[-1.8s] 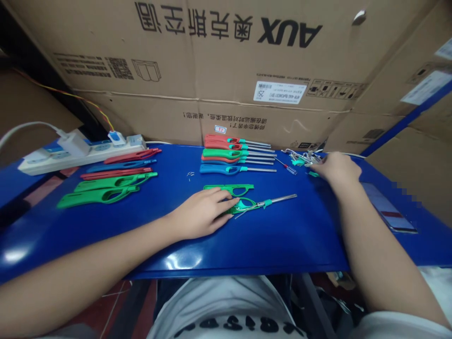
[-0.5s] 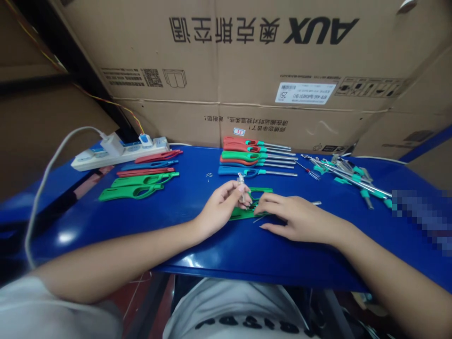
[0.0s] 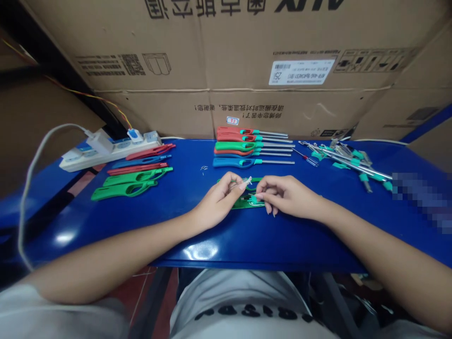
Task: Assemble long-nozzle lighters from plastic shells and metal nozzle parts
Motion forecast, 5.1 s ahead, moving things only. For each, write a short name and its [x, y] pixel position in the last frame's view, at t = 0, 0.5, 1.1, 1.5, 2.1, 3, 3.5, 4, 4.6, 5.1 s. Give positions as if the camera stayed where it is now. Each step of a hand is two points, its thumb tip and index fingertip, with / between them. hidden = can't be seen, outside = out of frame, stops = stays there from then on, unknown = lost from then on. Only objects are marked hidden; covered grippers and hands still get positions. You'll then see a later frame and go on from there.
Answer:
clear lighter gas tank: [240, 186] [243, 189] [241, 190] [240, 190] [242, 187] [241, 190] [242, 193] stops
left hand: [246, 184]/[242, 189] [251, 187]/[247, 191] [251, 190]/[248, 192] [253, 190]/[249, 194] [250, 186]/[247, 193] [251, 190]/[250, 195] [253, 192]/[251, 203] [253, 191]/[250, 203] [254, 193]/[249, 206] [254, 196]/[254, 198]
right hand: [255, 196]/[259, 198] [257, 193]/[254, 193] [258, 193]/[257, 183] [258, 193]/[257, 185] [260, 193]/[255, 186] [259, 188]/[258, 191] [257, 189]/[258, 193] stops

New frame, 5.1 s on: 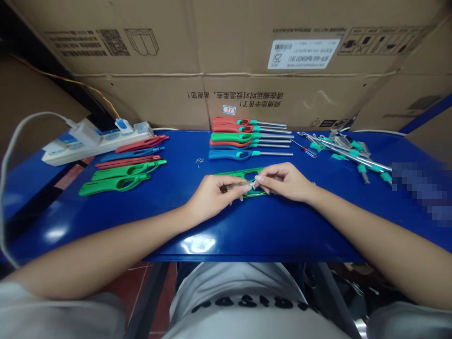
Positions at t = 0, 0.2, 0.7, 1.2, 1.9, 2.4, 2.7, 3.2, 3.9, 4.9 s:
clear lighter gas tank: [242, 187] [242, 187] [241, 185] [240, 184] [231, 194] [234, 195] [234, 194] [234, 195] [233, 194] hidden
left hand: [252, 189]/[252, 191] [251, 190]/[251, 188] [248, 184]/[251, 185] [250, 183]/[252, 188] [239, 197]/[235, 196] [238, 198]/[241, 197] [239, 196]/[241, 196] [238, 199]/[237, 198] [236, 200]/[239, 198] [244, 205]/[255, 198]
right hand: [255, 181]/[256, 188] [254, 181]/[258, 188] [253, 180]/[256, 183] [253, 178]/[257, 184] [257, 169]/[256, 171] [249, 189]/[245, 182] [247, 191]/[244, 183] [248, 192]/[244, 185] [246, 190]/[245, 184] [268, 193]/[266, 194]

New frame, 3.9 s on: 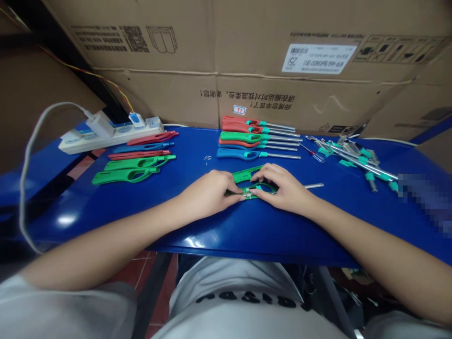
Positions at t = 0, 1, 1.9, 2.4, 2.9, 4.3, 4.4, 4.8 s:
green lighter cover half: [243, 175] [243, 175] [243, 175] [258, 169] [256, 182] [255, 187] stops
left hand: [242, 199]/[245, 197] [250, 204]/[261, 198] [249, 199]/[261, 199] [244, 182]/[254, 168] [246, 191]/[250, 180] [233, 194]/[242, 184] [234, 194]/[242, 184] [242, 193]/[241, 185]
right hand: [253, 190]/[252, 184] [275, 194]/[272, 195] [274, 175]/[262, 175] [272, 176]/[275, 174] [269, 189]/[261, 174] [285, 198]/[285, 194] [285, 199]/[285, 194] [274, 193]/[274, 192]

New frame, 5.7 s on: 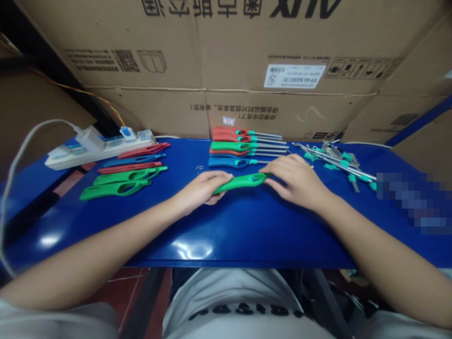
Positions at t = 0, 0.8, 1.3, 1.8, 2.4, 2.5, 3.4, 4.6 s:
green lighter shell with metal nozzle: [249, 183] [249, 176] [246, 185] [247, 186] [246, 192] [246, 192] [253, 193] [260, 200]
green lighter cover half: [242, 182] [244, 174] [241, 185] [242, 184] [241, 190] [241, 190] [249, 190] [257, 197]
small red-handled screwdriver: [298, 160] [298, 160] [298, 160] [298, 160] [298, 160] [298, 160] [298, 160] [246, 151]
left hand: [236, 176]/[232, 189] [230, 184]/[228, 180] [241, 182]/[240, 197] [235, 193]/[232, 189] [236, 200]/[233, 194] [236, 201]/[233, 194] [236, 198]/[241, 187] [239, 206]/[243, 196]
right hand: [265, 180]/[261, 174] [272, 173]/[274, 170] [267, 180]/[266, 179] [263, 189]/[259, 187] [266, 190]/[264, 192] [266, 189]/[264, 192] [267, 193]/[273, 189] [250, 151]/[252, 154]

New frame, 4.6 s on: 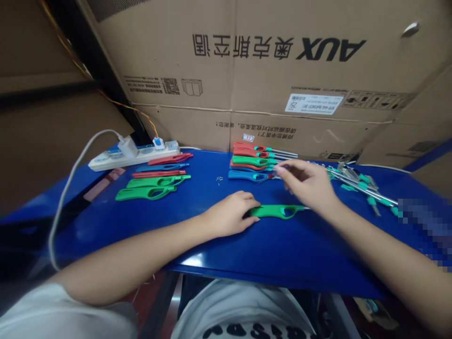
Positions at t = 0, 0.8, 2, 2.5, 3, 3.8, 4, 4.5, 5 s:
green lighter shell with metal nozzle: [277, 214] [277, 214] [277, 214] [277, 214] [271, 214] [267, 215] [265, 216] [268, 218] [269, 218]
green lighter cover half: [273, 211] [273, 211] [273, 211] [273, 211] [268, 210] [264, 213] [263, 214] [265, 216] [266, 216]
small red-handled screwdriver: [276, 169] [260, 171] [289, 181] [290, 193] [286, 190] [279, 192] [277, 193] [279, 194] [280, 196]
left hand: [259, 219]/[262, 209] [263, 223]/[269, 207] [260, 202]/[259, 203] [269, 222]/[268, 222] [269, 223]/[269, 206] [260, 221]/[264, 211] [261, 223]/[261, 215] [266, 228]/[266, 219] [266, 228]/[267, 220]
right hand: [275, 168]/[275, 171] [264, 169]/[263, 169] [295, 167]/[290, 176] [279, 185]/[279, 174] [279, 190]/[275, 165] [273, 194]/[264, 170] [272, 197]/[261, 171] [275, 193]/[262, 172] [272, 195]/[263, 185]

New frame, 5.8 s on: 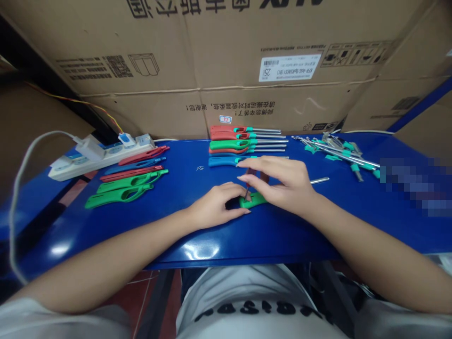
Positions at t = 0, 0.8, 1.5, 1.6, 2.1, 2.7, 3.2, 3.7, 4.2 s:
small red-handled screwdriver: [249, 179] [247, 180] [246, 182] [246, 183] [246, 188] [246, 189] [246, 185] [247, 184] [244, 190]
right hand: [245, 178]/[238, 170] [245, 179]/[235, 173] [250, 180]/[227, 167] [247, 180]/[231, 170] [245, 187]/[239, 180] [250, 186]/[227, 178] [249, 179]/[230, 173] [247, 178]/[236, 173] [246, 185]/[236, 190]

